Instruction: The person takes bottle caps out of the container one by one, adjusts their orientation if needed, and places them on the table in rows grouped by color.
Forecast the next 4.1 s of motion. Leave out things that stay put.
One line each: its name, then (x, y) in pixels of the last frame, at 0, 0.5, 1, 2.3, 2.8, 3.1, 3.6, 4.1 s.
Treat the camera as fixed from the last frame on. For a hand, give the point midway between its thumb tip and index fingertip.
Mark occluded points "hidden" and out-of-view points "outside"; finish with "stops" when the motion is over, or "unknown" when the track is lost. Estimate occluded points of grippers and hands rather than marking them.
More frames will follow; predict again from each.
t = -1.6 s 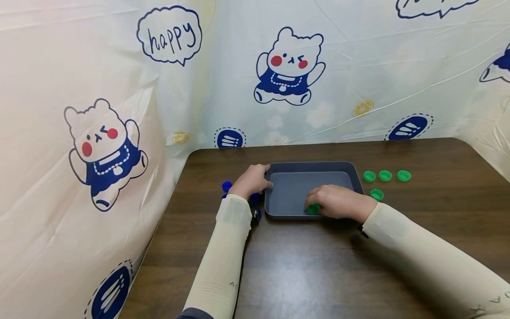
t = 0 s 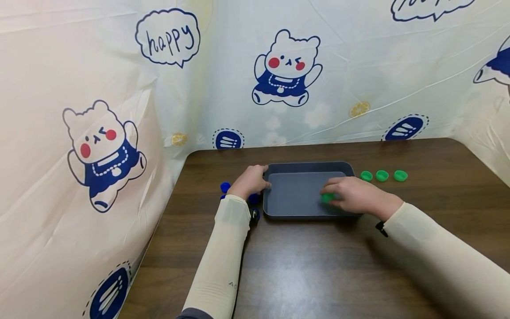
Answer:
green bottle cap: (328, 198) (341, 192) (361, 187) (380, 186) (385, 188) (388, 188) (390, 190) (391, 193)
right hand: (318, 201) (332, 195) (352, 189) (370, 188) (375, 188) (377, 190) (381, 192) (381, 194)

